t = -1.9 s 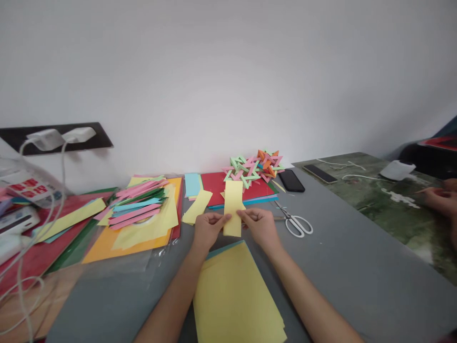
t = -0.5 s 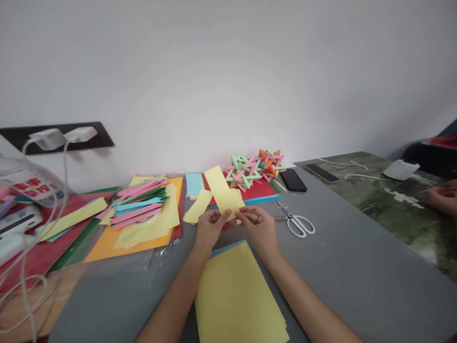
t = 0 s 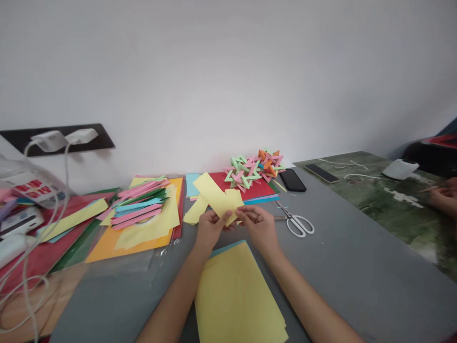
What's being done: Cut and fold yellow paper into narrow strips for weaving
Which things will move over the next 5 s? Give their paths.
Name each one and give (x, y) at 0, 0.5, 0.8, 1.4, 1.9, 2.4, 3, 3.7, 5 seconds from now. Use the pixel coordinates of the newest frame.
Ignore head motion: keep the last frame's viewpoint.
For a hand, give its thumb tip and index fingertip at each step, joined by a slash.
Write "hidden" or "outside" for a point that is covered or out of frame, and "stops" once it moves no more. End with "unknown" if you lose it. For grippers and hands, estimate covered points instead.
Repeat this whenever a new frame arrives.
folded yellow paper sheet: (216, 198) (215, 198) (217, 200) (223, 207) (226, 214) (229, 222) (223, 224) (222, 229) (215, 228)
slim brown craft knife: (278, 218) (278, 218) (278, 218) (278, 218) (278, 218) (278, 218) (278, 218) hidden (234, 227)
left hand: (231, 211)/(233, 212) (231, 212)/(232, 214) (227, 208)/(227, 219) (228, 211)/(226, 218) (223, 212)/(222, 214) (229, 219)/(228, 223) (211, 216)/(208, 212) (211, 234)/(217, 232) (206, 244)/(212, 235)
right hand: (238, 212)/(238, 211) (234, 215)/(233, 216) (237, 214)/(233, 216) (235, 215)/(231, 220) (236, 216)/(232, 221) (235, 221)/(233, 227) (243, 217)/(241, 222) (266, 217)/(264, 214) (233, 221)/(237, 227)

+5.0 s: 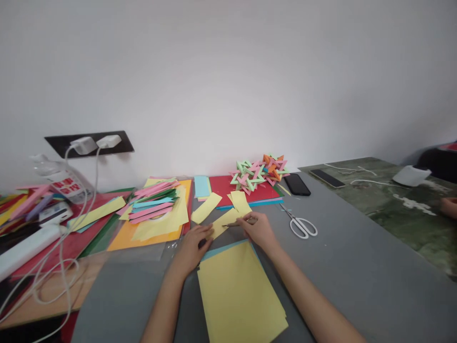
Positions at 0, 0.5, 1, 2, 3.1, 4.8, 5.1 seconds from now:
slim brown craft knife: (239, 224) (230, 234) (232, 230) (253, 219) (259, 210) (262, 205) (246, 216)
right hand: (238, 218)/(242, 225) (228, 229)/(239, 233) (233, 225)/(244, 233) (252, 213)/(260, 222) (262, 205)/(267, 215) (263, 203)/(264, 205) (245, 211)/(247, 216)

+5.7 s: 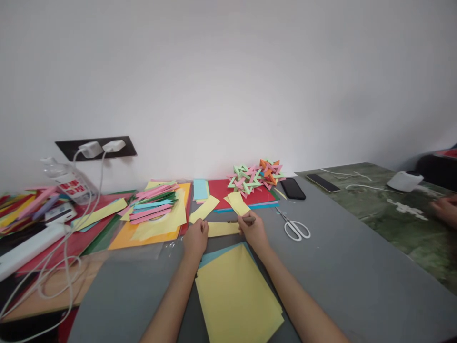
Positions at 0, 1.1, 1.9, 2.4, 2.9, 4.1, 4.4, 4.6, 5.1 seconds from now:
folded yellow paper sheet: (218, 229) (214, 224) (224, 225) (228, 233) (225, 233) (225, 233) (225, 232) (222, 231) (221, 230)
slim brown craft knife: (242, 220) (249, 218) (248, 211) (244, 216) (237, 224) (240, 226) (248, 218) (240, 221) (235, 226)
left hand: (206, 223)/(205, 232) (197, 219)/(192, 230) (209, 224)/(205, 228) (213, 234)/(205, 240) (212, 235)/(206, 241) (208, 233)/(205, 241) stops
right hand: (239, 217)/(243, 223) (246, 213)/(249, 218) (244, 218)/(248, 222) (250, 211)/(243, 212) (233, 222)/(234, 223) (238, 228)/(236, 228) (244, 221)/(241, 221) (239, 222)/(236, 221) (233, 227)/(229, 226)

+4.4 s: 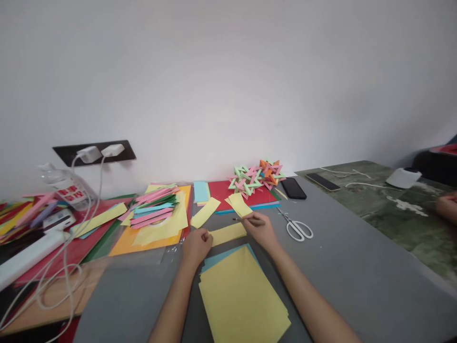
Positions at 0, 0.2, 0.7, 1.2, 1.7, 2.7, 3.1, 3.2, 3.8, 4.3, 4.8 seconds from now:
folded yellow paper sheet: (227, 234) (225, 233) (223, 233) (223, 231) (223, 232) (223, 231) (220, 220) (219, 220) (222, 228) (229, 217) (218, 223)
slim brown craft knife: (250, 220) (243, 222) (237, 228) (245, 221) (247, 222) (249, 220) (255, 210) (256, 211) (243, 217) (246, 223) (249, 221)
left hand: (208, 237)/(207, 244) (209, 236)/(207, 244) (209, 237)/(208, 243) (208, 236)/(208, 244) (208, 236)/(208, 244) (208, 235)/(207, 244) (211, 228)/(208, 235) (211, 226)/(209, 229) (208, 225)/(202, 222) (219, 232)/(216, 222) (210, 230)/(212, 228)
right hand: (246, 222)/(243, 223) (241, 224)/(238, 223) (235, 229)/(232, 228) (242, 223)/(238, 222) (243, 222)/(241, 222) (245, 220)/(242, 221) (253, 211)/(248, 207) (253, 211)/(248, 206) (235, 228)/(242, 227) (234, 225)/(240, 224) (242, 219)/(243, 221)

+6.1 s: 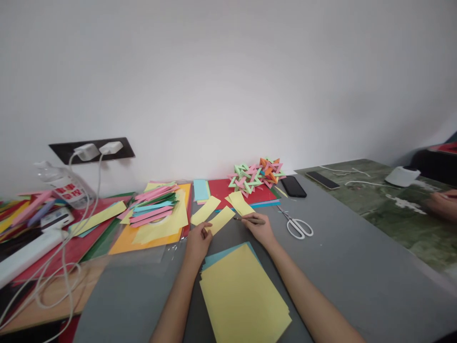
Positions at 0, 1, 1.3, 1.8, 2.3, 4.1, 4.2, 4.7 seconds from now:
folded yellow paper sheet: (218, 223) (218, 222) (218, 220) (220, 221) (220, 222) (216, 233) stops
slim brown craft knife: (249, 219) (250, 216) (251, 215) (279, 211) hidden (279, 225) stops
left hand: (210, 232)/(213, 227) (211, 231)/(212, 225) (211, 229)/(210, 220) (218, 232)/(210, 220) (217, 235)/(211, 219) (211, 224)/(212, 220) (211, 225)/(212, 217) (205, 224)/(212, 215)
right hand: (243, 220)/(242, 219) (245, 214)/(243, 216) (246, 214)/(243, 215) (272, 214)/(278, 221) (263, 211)/(263, 212) (213, 231)/(213, 218) (215, 228)/(212, 219) (221, 221)/(218, 214)

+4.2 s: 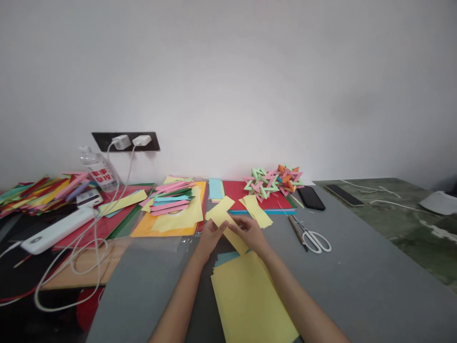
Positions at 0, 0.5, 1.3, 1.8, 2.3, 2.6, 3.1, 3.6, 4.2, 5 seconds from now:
folded yellow paper sheet: (233, 232) (234, 231) (226, 234) (225, 227) (229, 223) (234, 226) (237, 244) (244, 263) (242, 269) (239, 265)
left hand: (228, 222)/(228, 215) (223, 220)/(228, 213) (225, 224)/(225, 215) (221, 223)/(219, 215) (211, 215)/(215, 211) (216, 216)/(220, 213) (218, 224)/(225, 219) (231, 230)/(231, 228) (232, 232)/(234, 237) (230, 228)/(231, 233)
right hand: (231, 226)/(228, 217) (237, 219)/(234, 213) (230, 225)/(226, 219) (221, 238)/(225, 217) (242, 215)/(249, 215) (243, 218)/(245, 217) (248, 217)/(249, 221) (244, 225)/(244, 227) (236, 230)/(234, 231) (235, 226)/(232, 229)

